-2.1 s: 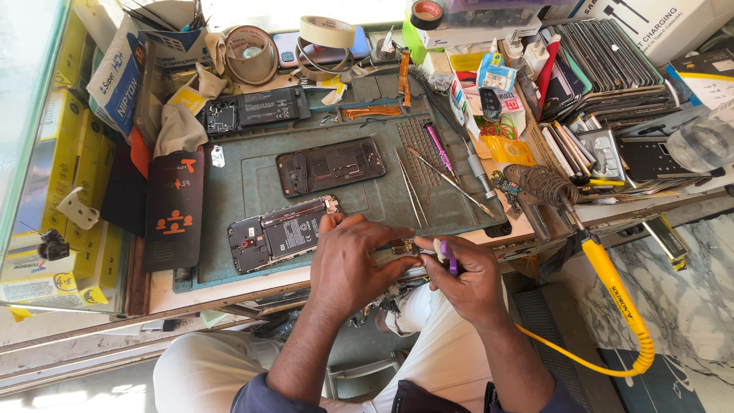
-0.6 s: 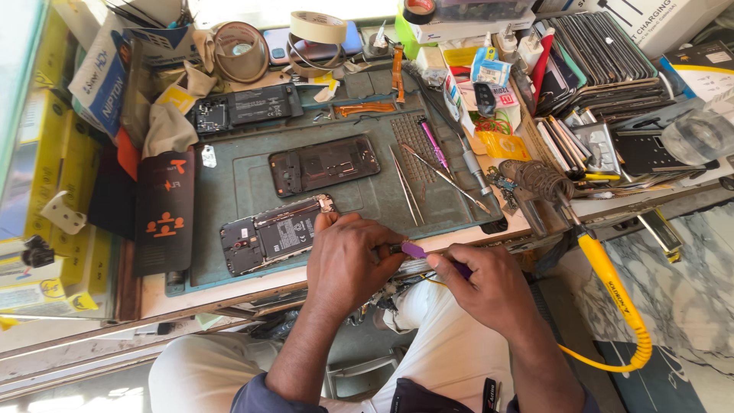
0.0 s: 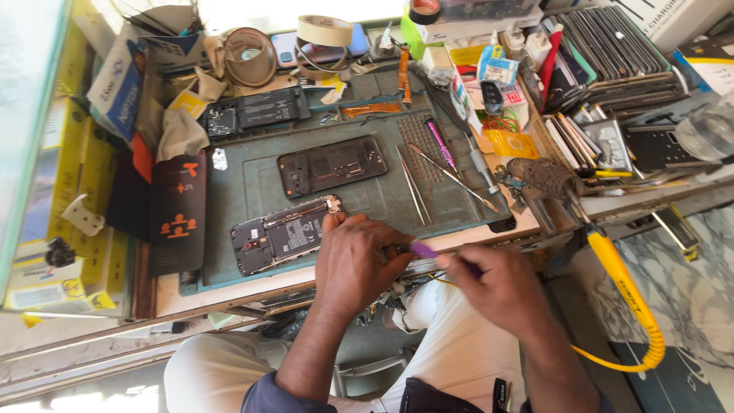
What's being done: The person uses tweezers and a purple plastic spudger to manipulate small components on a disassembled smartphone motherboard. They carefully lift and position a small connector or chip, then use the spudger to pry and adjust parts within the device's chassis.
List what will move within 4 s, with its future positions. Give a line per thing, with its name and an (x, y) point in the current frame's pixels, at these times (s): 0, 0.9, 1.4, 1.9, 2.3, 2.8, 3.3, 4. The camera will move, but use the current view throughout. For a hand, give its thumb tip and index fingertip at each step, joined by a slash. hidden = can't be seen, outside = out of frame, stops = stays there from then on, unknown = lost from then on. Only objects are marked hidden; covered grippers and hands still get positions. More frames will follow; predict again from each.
purple toothbrush: (450, 259) (450, 259) (457, 250) (455, 255) (455, 250) (440, 255) (438, 239) (437, 239)
right hand: (442, 261)/(461, 272) (443, 261)/(454, 260) (451, 248)/(469, 261) (447, 254)/(464, 262) (448, 254)/(459, 254) (451, 256)/(448, 246) (459, 240)/(441, 231) (458, 242)/(441, 232)

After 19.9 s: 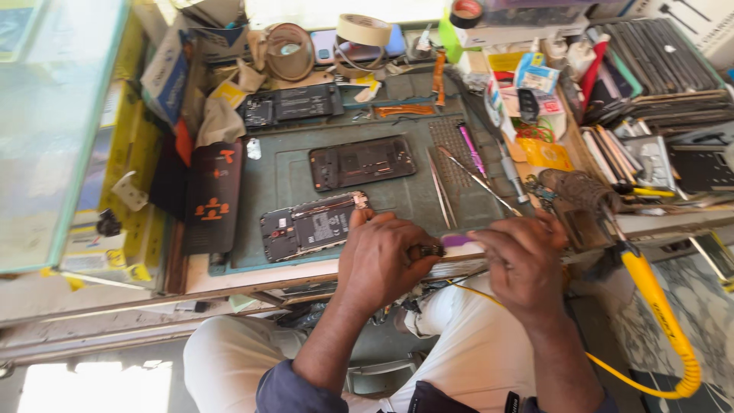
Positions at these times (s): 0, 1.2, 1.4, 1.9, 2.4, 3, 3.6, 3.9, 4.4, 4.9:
purple toothbrush: (466, 239) (465, 236) (458, 244) (473, 236) (475, 239) (451, 249) (448, 251) (449, 250) (467, 238) (480, 176)
small circuit board: (428, 249) (426, 250) (423, 249) (431, 241) (433, 232) stops
left hand: (435, 263)/(431, 248) (433, 262)/(428, 246) (432, 262)/(427, 246) (433, 246)/(427, 243) (429, 232)/(421, 239) (425, 232)/(418, 246) (425, 234)/(419, 244) (424, 235)/(421, 241) (423, 234)/(418, 244) (422, 234)/(420, 235)
right hand: (487, 243)/(473, 234) (488, 247)/(473, 233) (479, 250)/(466, 241) (488, 244)/(484, 233) (484, 247)/(484, 235) (468, 262)/(461, 248) (464, 263)/(459, 250) (470, 263)/(461, 250) (481, 249)/(476, 236) (471, 173)/(471, 163)

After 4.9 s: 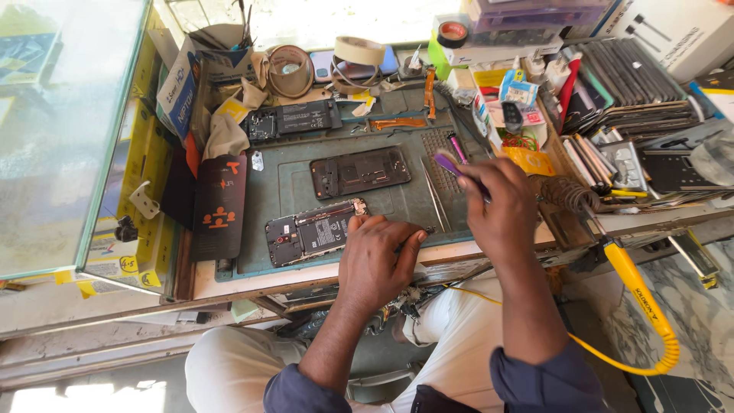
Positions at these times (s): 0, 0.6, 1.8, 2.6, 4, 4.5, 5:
small circuit board: (427, 231) (422, 225) (417, 222) (413, 210) (410, 205) stops
open phone chassis with battery: (315, 232) (315, 232) (315, 232) (315, 232) (331, 228) (351, 243) (348, 243)
left hand: (421, 235)/(419, 236) (420, 236)/(420, 220) (409, 228)/(413, 208) (381, 223)/(387, 193) (347, 256)/(351, 187) (350, 280)/(388, 231) (360, 253)/(391, 238)
right hand: (464, 179)/(464, 168) (442, 211)/(431, 203) (429, 235)/(427, 215) (428, 210)/(427, 181) (436, 205)/(442, 190) stops

